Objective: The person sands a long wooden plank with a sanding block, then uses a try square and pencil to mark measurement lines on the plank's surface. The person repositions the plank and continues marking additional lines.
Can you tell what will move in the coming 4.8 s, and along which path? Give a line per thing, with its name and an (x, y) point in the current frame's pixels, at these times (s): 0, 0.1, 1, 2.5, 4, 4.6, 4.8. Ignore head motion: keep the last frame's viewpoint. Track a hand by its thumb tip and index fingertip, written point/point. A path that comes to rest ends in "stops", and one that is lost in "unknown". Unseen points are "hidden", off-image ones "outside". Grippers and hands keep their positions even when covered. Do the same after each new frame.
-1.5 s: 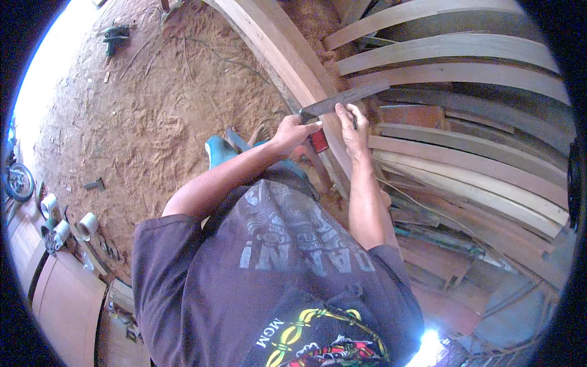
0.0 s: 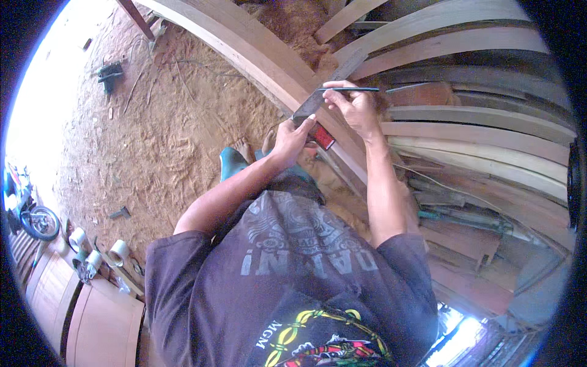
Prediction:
metal try square with red handle: (319, 96) (319, 96) (314, 99) (281, 97) stops
dark pencil: (349, 89) (347, 87) (331, 81) (323, 165) (313, 158) (323, 164) (334, 166)
left hand: (313, 115)/(317, 121) (312, 116)/(317, 121) (308, 117)/(313, 121) (262, 70)/(267, 35) (258, 64)/(265, 31) stops
right hand: (337, 86)/(328, 86) (326, 90)/(321, 87) (310, 92)/(314, 92) (322, 141)/(341, 140) (316, 137)/(334, 139) (327, 147)/(336, 143) (333, 147)/(341, 141)

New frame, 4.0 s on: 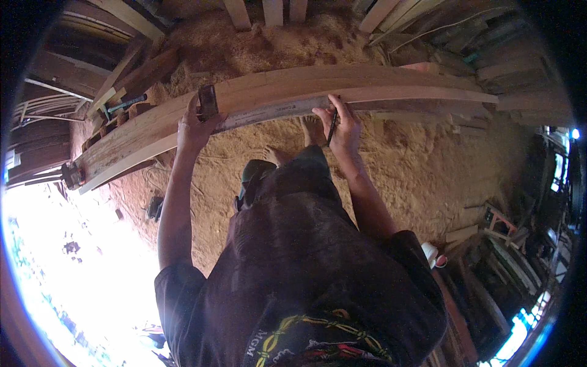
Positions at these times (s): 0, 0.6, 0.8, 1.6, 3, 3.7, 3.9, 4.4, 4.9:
metal try square with red handle: (259, 113) (261, 110) (262, 110) (262, 109) (257, 113) (256, 112) (257, 112) (282, 135) (265, 88)
dark pencil: (332, 126) (343, 122) (352, 116) (347, 112) (285, 87) (285, 86) (284, 85) (376, 89) (282, 73)
left hand: (224, 116)/(200, 94) (222, 116)/(196, 94) (222, 115)/(196, 94) (225, 114)/(199, 93) (230, 112)/(201, 92) (230, 111)/(201, 92) (228, 111)/(199, 91) (243, 169)/(246, 159) (276, 121)/(301, 132)
right hand: (317, 110)/(330, 97) (332, 109)/(335, 97) (335, 105)/(336, 93) (333, 104)/(334, 98) (263, 101)/(263, 99) (263, 101)/(265, 99) (262, 99)/(263, 96) (347, 86)/(341, 74) (259, 87)/(266, 86)

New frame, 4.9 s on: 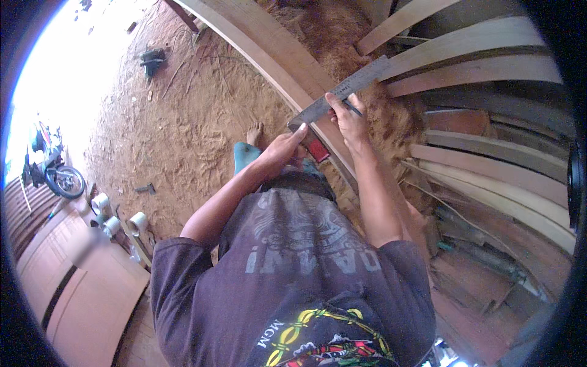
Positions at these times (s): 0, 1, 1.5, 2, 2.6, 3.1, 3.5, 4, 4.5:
metal try square with red handle: (330, 99) (329, 96) (326, 94) (325, 95) (328, 94) (298, 79) (350, 113) (326, 126) (320, 113)
dark pencil: (351, 107) (345, 111) (332, 80) (329, 77) (330, 77) (345, 151) (359, 167) (352, 174) (357, 167)
long wooden plank: (290, 87) (290, 87) (290, 87) (290, 87) (290, 87) (286, 84) (306, 100) (290, 104) (300, 95)
left hand: (304, 125)/(305, 151) (308, 119)/(317, 124) (309, 117)/(318, 124) (310, 118)/(319, 124) (310, 119)/(318, 126) (283, 103)/(291, 99) (320, 122)/(321, 127) (300, 130)/(302, 131) (294, 116)/(298, 118)
right hand: (329, 94)/(331, 99) (326, 95)/(326, 100) (312, 86)/(312, 93) (308, 88)/(313, 94) (312, 86)/(315, 91) (331, 146)/(337, 124) (345, 168)/(355, 142) (334, 182)/(354, 150) (338, 173)/(362, 141)

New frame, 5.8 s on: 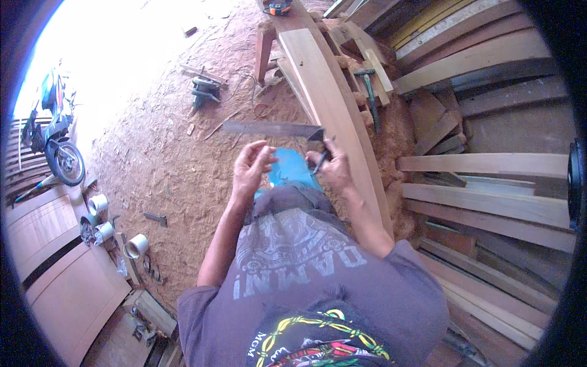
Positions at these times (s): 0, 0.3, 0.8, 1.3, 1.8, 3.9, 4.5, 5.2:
metal try square with red handle: (283, 129) (343, 49) (316, 48) (294, 53) (290, 43) (290, 52) stops
dark pencil: (321, 161) (382, 104) (359, 71) (334, 67) (331, 61) (350, 73) (346, 74) (347, 70)
left hand: (266, 150)/(265, 145) (261, 76)/(259, 79) (226, 68)/(230, 77) (309, 63)/(314, 48) (323, 57)/(330, 44) (328, 77)/(336, 52) (328, 75)/(334, 50) (326, 68)/(335, 49)
right hand: (311, 153)/(314, 148) (369, 93)/(370, 91) (346, 63)/(346, 65) (326, 62)/(328, 58) (327, 56)/(327, 51) (335, 67)/(335, 62) stops

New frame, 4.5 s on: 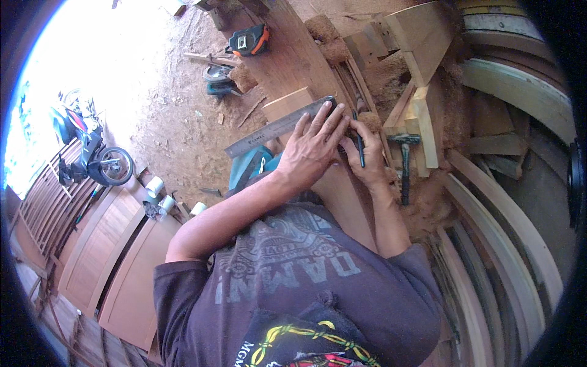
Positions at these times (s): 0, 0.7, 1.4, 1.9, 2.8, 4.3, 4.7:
metal try square with red handle: (286, 123) (285, 125) (285, 125) (286, 124) (282, 126) (298, 152) (298, 153)
dark pencil: (360, 150) (361, 147) (360, 144) (390, 126) (327, 86) (362, 167) (362, 169)
left hand: (334, 159)/(346, 118) (332, 152)/(346, 117) (335, 157)/(347, 117) (335, 150)/(346, 117) (334, 150)/(343, 123) (338, 182)/(358, 151) (339, 186)/(359, 151)
right hand: (343, 138)/(345, 123) (344, 137)/(347, 122) (344, 136)/(347, 122) (363, 111)/(361, 97) (311, 94)/(316, 89) (349, 164)/(357, 148) (349, 163)/(358, 149)

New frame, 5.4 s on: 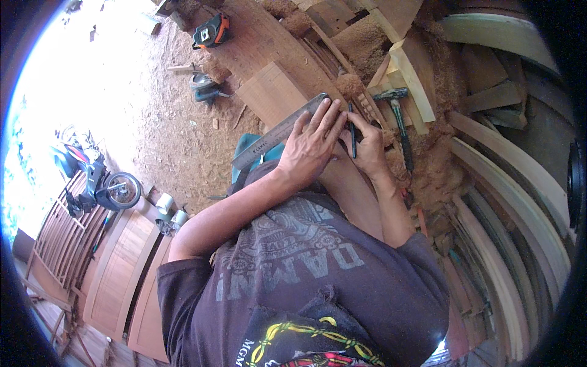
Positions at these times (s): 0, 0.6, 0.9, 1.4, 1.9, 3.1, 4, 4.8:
metal try square with red handle: (284, 128) (283, 129) (283, 129) (282, 130) (283, 129) (297, 143) (287, 132) (287, 132)
dark pencil: (352, 132) (355, 133) (362, 94) (328, 86) (333, 84) (366, 148) (356, 137) (358, 135)
left hand: (333, 155)/(343, 114) (331, 144)/(343, 114) (333, 144)/(342, 115) (334, 142)/(343, 118) (333, 144)/(342, 116) (341, 170)/(353, 129) (339, 165)/(346, 117) (341, 159)/(346, 116)
right hand: (340, 129)/(344, 113) (344, 126)/(345, 109) (340, 94)/(334, 88) (312, 89)/(319, 88) (319, 85)/(326, 83) (350, 145)/(354, 129) (342, 135)/(345, 120) (342, 135)/(346, 120)

